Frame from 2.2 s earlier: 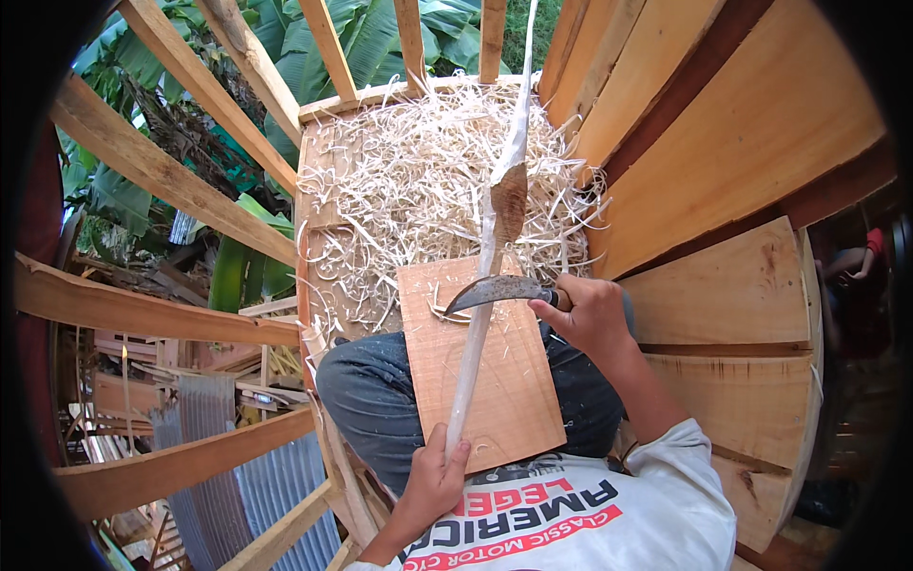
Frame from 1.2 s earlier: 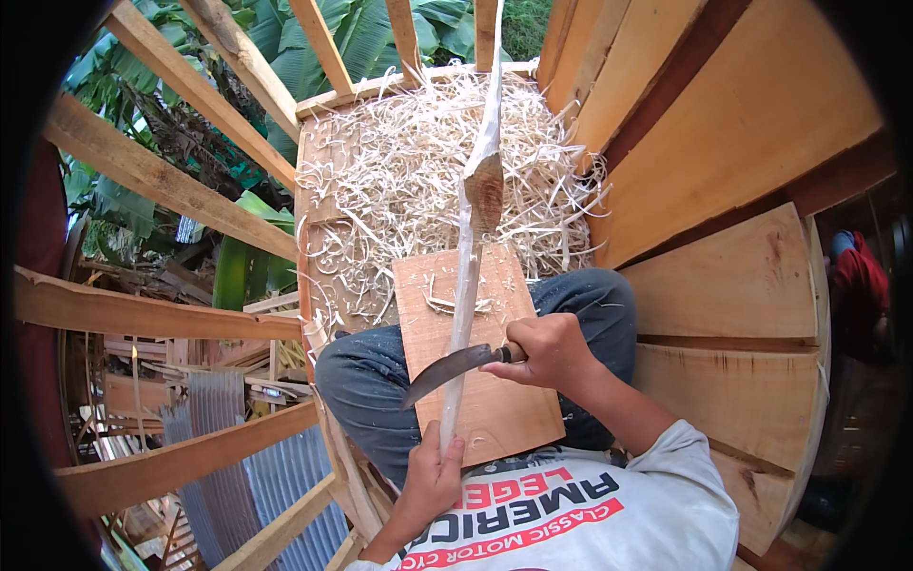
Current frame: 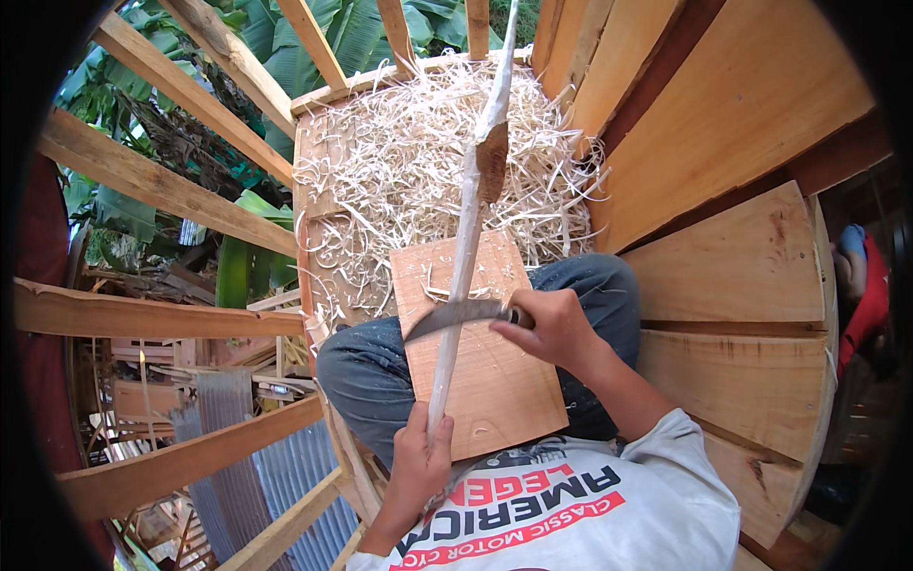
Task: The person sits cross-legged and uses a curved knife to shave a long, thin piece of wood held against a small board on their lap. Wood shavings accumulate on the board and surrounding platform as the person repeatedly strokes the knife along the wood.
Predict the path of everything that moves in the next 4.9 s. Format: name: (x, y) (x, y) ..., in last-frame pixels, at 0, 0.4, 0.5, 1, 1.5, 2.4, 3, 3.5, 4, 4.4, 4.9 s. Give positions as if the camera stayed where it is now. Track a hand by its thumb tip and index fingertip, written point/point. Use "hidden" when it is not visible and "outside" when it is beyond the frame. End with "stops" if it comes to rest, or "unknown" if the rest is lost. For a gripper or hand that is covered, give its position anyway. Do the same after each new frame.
curved knife with wooden handle: (474, 310) (486, 292) (505, 238) (437, 342) (460, 333) (484, 344) (478, 363) (558, 267) (515, 295) (519, 286) (517, 288)
long thin whittled wooden stick: (484, 171) (501, 168) (491, 167) (494, 181) (479, 179) (474, 193) (480, 200) (542, 171) (412, 212) (446, 214) (448, 214)
left hand: (448, 420)/(444, 426) (452, 424)/(445, 425) (448, 420)/(443, 422) (449, 415)/(450, 414) (449, 408)/(457, 422) (457, 423)/(456, 427) (463, 428)/(468, 439) (491, 434)/(495, 442) (423, 448)/(441, 462) (439, 441)/(452, 454) (440, 434)/(450, 448)
right hand: (492, 335)/(526, 324) (516, 291)/(547, 292) (517, 287)/(542, 293) (450, 366)/(462, 346) (472, 364)/(494, 361) (497, 364)/(540, 354) (497, 375)/(539, 361) (573, 287)/(605, 304) (525, 312)/(557, 319) (529, 305)/(564, 317) (526, 304)/(559, 316)

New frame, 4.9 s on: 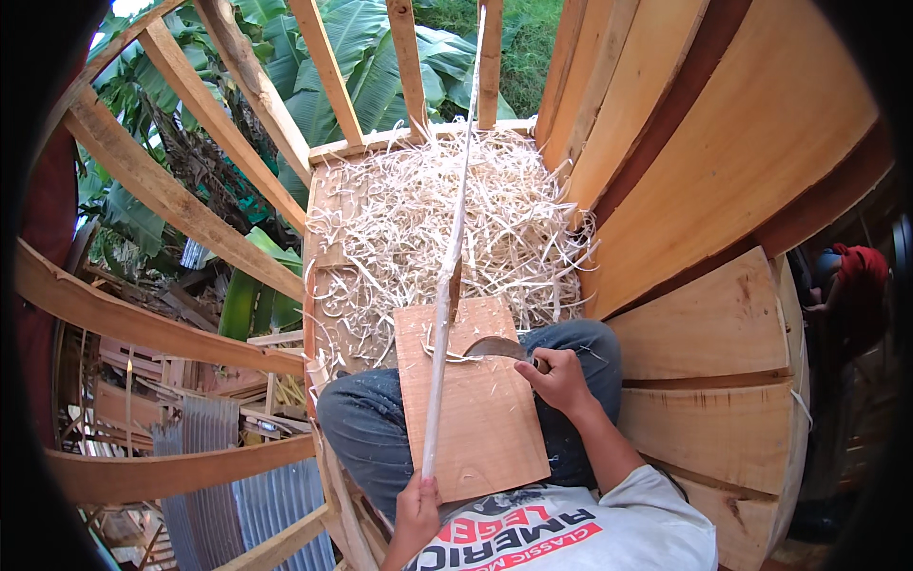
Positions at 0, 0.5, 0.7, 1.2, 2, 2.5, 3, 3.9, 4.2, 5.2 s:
curved knife with wooden handle: (508, 348) (504, 364) (494, 373) (461, 384) (463, 385) (485, 324) (454, 356) (468, 320) (462, 310) (446, 338)
left hand: (429, 477)/(438, 491) (422, 474)/(431, 489) (419, 474)/(428, 490) (429, 478)/(434, 485) (433, 481)/(436, 485) (431, 481)/(436, 488) (425, 477)/(431, 488) (423, 478)/(434, 492) (420, 477)/(428, 494) (409, 476)/(419, 491)
right hand: (515, 363)/(545, 375) (510, 378)/(537, 382) (505, 388)/(532, 390) (477, 394)/(523, 386) (476, 393)/(520, 383) (495, 335)/(540, 332) (470, 360)/(501, 354) (487, 347)/(509, 345) (482, 342)/(500, 338) (465, 359)/(480, 350)

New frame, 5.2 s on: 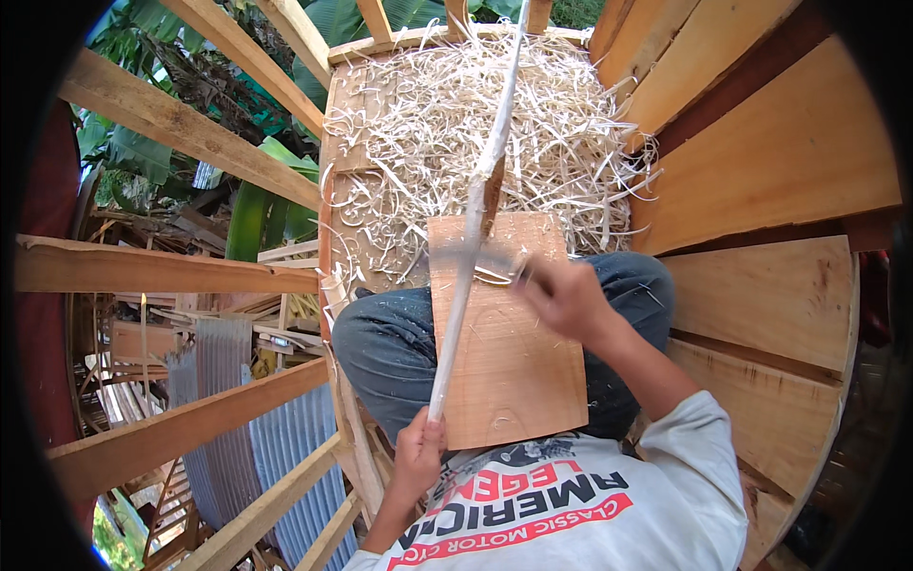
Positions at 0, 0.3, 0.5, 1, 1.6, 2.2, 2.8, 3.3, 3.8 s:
curved knife with wooden handle: (492, 260) (474, 327) (631, 204) (531, 266) (557, 259) (496, 339) (528, 334) (516, 367) (579, 261)
long thin whittled wooden stick: (485, 186) (482, 219) (508, 231) (527, 216) (541, 213) (556, 158) (561, 117) (568, 129) (581, 144)
left hand: (435, 418)/(443, 434) (415, 432)/(419, 443) (417, 446)/(426, 458) (422, 447)/(431, 453) (430, 443)/(433, 453) (449, 412)/(455, 417) (488, 420)/(489, 424) (488, 419)/(493, 428) (493, 424)/(498, 434)
right hand: (513, 288)/(531, 278) (512, 340)/(526, 322) (563, 276)/(579, 269) (555, 299)/(579, 285) (574, 305)/(594, 291) (508, 377)/(530, 369) (539, 337)/(597, 316) (531, 367)/(581, 347) (585, 288)/(629, 297)

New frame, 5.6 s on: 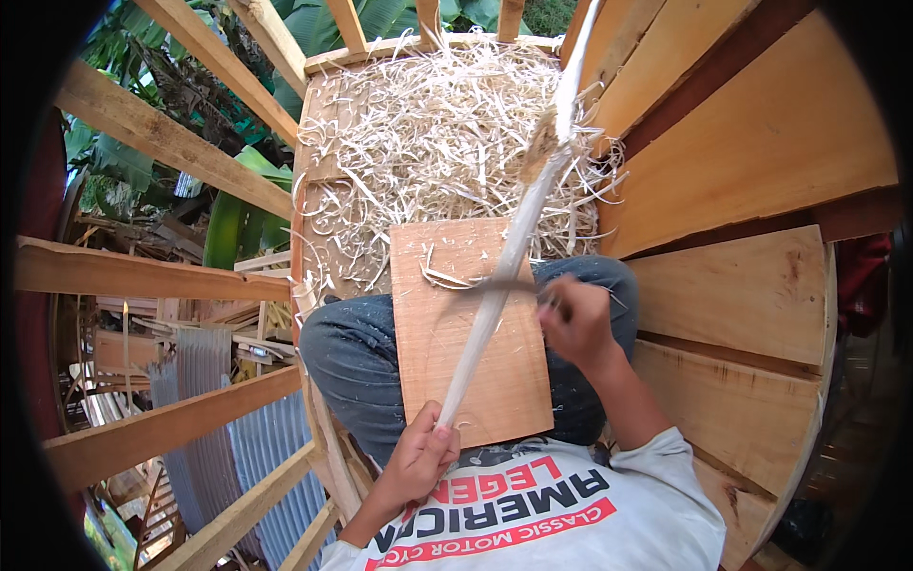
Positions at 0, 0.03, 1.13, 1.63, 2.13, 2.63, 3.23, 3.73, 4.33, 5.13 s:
curved knife with wooden handle: (502, 285) (489, 342) (527, 232) (463, 368) (530, 270) (526, 210) (525, 203) (599, 169) (476, 264) (616, 192)
long thin whittled wooden stick: (548, 154) (547, 154) (532, 178) (530, 174) (522, 180) (523, 181) (510, 172) (513, 185) (490, 181) (497, 193)
left hand: (441, 426)/(448, 436) (441, 425)/(449, 437) (420, 430)/(436, 433) (420, 429)/(431, 439) (419, 430)/(434, 436) (421, 426)/(438, 431) (424, 417)/(452, 411) (416, 415)/(429, 432) (416, 407)/(430, 428) (413, 431)/(431, 440)
right hand: (529, 302)/(557, 301) (519, 320)/(547, 314) (533, 278)/(556, 279) (494, 352)/(523, 340) (503, 284)/(530, 285) (533, 260)/(559, 273) (520, 268)/(546, 268) (533, 245)/(550, 242) (496, 283)/(515, 282) (558, 242)/(567, 236)

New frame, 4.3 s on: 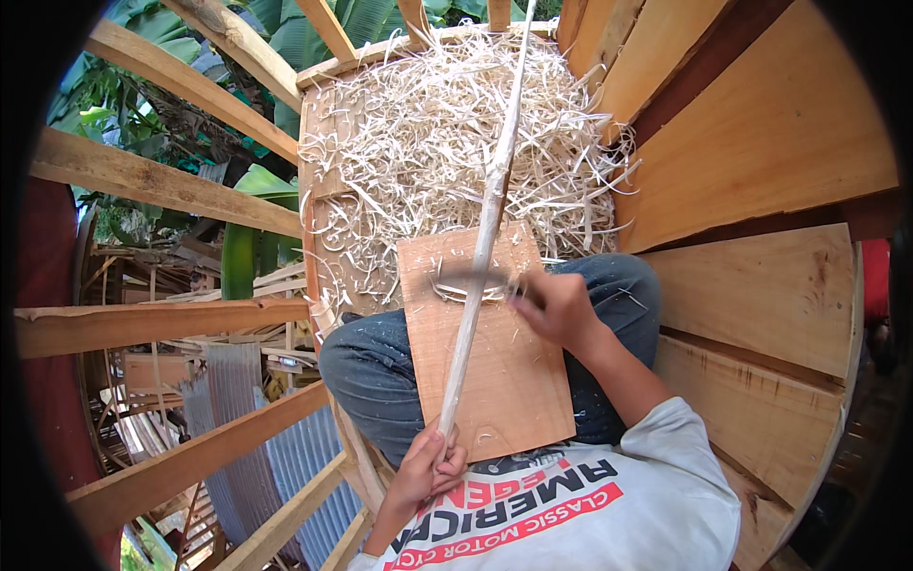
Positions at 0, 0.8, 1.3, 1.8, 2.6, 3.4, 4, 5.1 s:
curved knife with wooden handle: (488, 277) (630, 188) (541, 245) (548, 271) (525, 311) (519, 406) (528, 388) (500, 390)
long thin whittled wooden stick: (495, 188) (504, 202) (497, 198) (488, 220) (506, 242) (489, 259) (486, 264) (476, 264)
left hand: (436, 426)/(451, 444) (433, 450)/(453, 456) (436, 451)/(449, 465) (463, 438)/(461, 465) (482, 421)/(495, 427) (494, 435)/(499, 426) (492, 433)/(504, 438) (464, 428)/(474, 442)
right hand: (509, 296)/(530, 293) (573, 246)/(582, 238) (542, 272)/(553, 273) (537, 301)/(562, 297) (512, 335)/(542, 341) (526, 416)/(569, 404) (535, 397)/(585, 382) (533, 427)/(531, 425)

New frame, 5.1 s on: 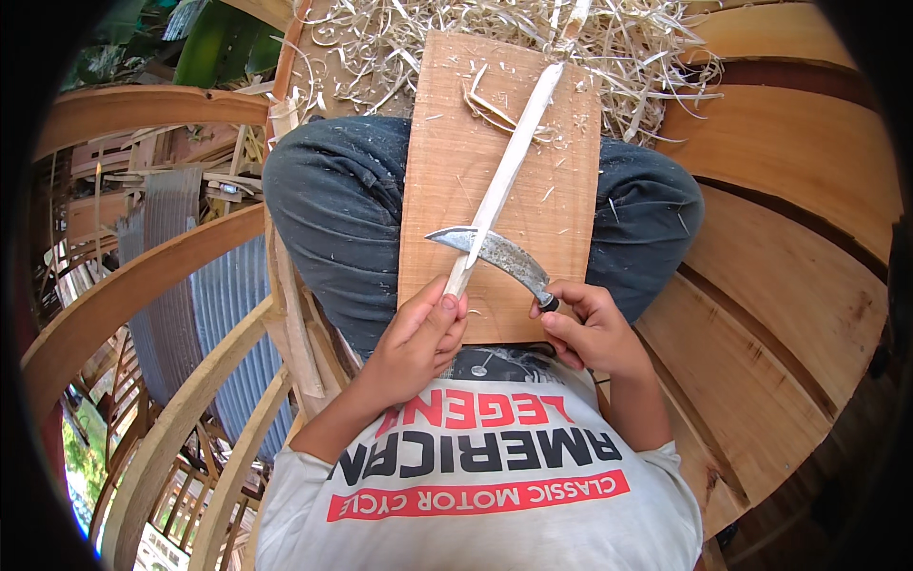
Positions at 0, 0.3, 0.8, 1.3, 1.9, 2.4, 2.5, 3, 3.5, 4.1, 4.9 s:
curved knife with wooden handle: (506, 257) (506, 261) (502, 261) (494, 260) (492, 260) (488, 242) (488, 242) (493, 238) (495, 238) (478, 257) (505, 236)
right hand: (538, 318)/(532, 313) (526, 316)/(534, 301) (527, 320)/(525, 323) (517, 309)/(524, 301) (524, 312)/(509, 313) (509, 292)/(518, 284) (513, 297)/(518, 289) (517, 293)/(522, 282) (513, 290)/(526, 275) (523, 298)/(514, 310) (544, 283)/(558, 313)

